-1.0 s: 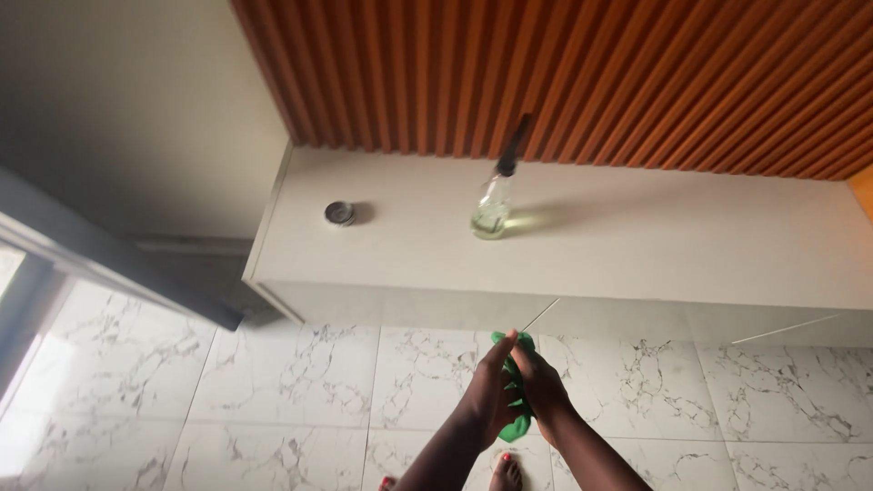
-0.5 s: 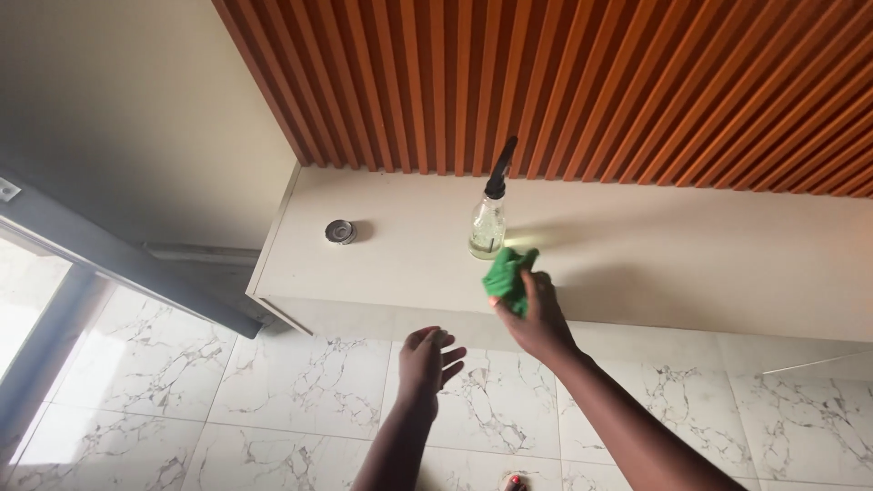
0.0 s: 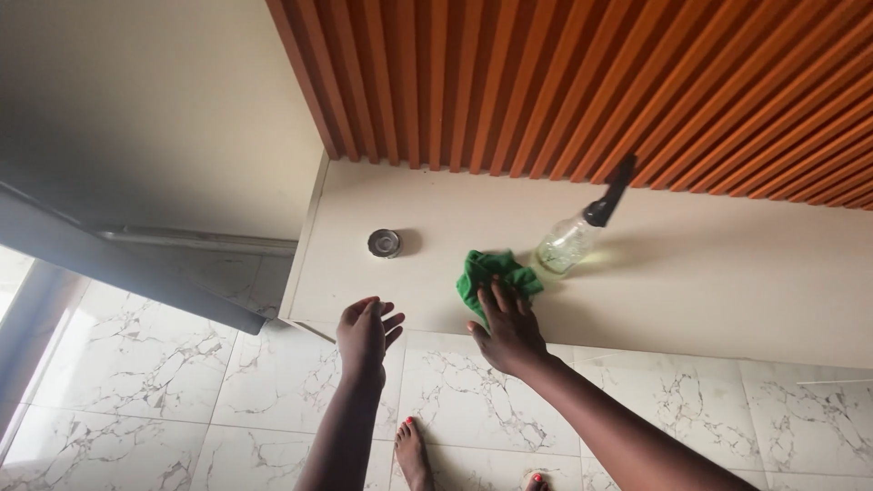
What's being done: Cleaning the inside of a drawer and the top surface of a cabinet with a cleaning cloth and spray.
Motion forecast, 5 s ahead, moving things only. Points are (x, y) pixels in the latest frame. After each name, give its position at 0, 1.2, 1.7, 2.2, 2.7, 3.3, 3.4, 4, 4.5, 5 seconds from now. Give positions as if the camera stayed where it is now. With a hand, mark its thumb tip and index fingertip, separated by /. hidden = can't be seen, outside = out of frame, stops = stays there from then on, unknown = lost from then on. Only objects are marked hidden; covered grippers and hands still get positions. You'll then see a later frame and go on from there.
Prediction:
green cleaning cloth: (495, 281) (590, 312) (756, 329) (791, 320) (812, 308) (856, 314) outside (691, 370) (731, 374) (703, 363)
left hand: (377, 305)/(377, 300) (504, 326)/(499, 314) (674, 372)/(671, 356) (737, 339)/(745, 319) (757, 287)/(758, 278) (766, 286)/(770, 281) (788, 295)/(792, 287) outside outside outside
right hand: (470, 324)/(483, 287) (585, 353)/(590, 320) (729, 362)/(752, 331) (753, 338)/(787, 323) (760, 294)/(799, 293) (821, 313)/(852, 319) (841, 332)/(864, 345) (751, 377)/(697, 368) (755, 381)/(729, 364) (725, 368)/(702, 359)

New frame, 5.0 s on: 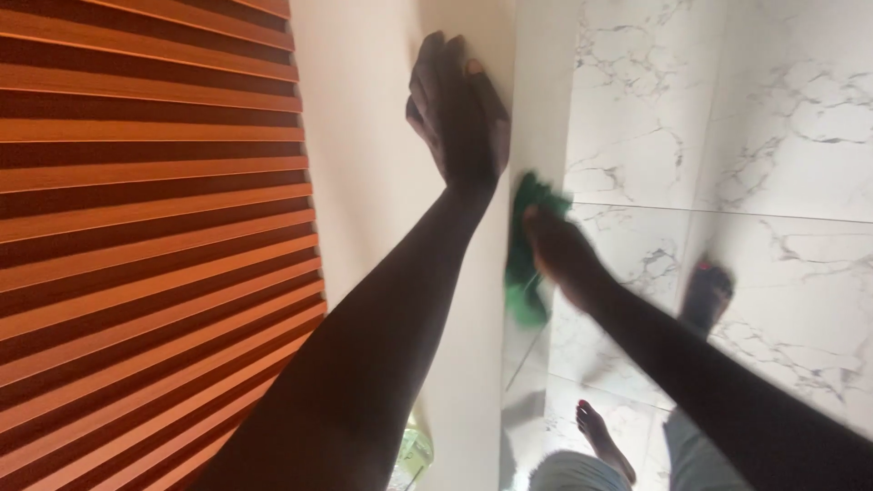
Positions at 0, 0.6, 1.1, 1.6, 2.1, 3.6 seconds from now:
green cleaning cloth: (531, 248) (528, 328) (564, 285) (569, 150) (541, 109) (553, 317)
left hand: (477, 66)/(457, 38) (487, 87)/(457, 68) (488, 68)/(465, 42) (489, 67)/(463, 36) (491, 68)/(466, 39) (485, 78)/(459, 55)
right hand: (536, 220)/(527, 238) (533, 306)/(522, 304) (563, 254)/(555, 263) (565, 146)/(563, 143) (563, 111)/(531, 108) (557, 282)/(555, 286)

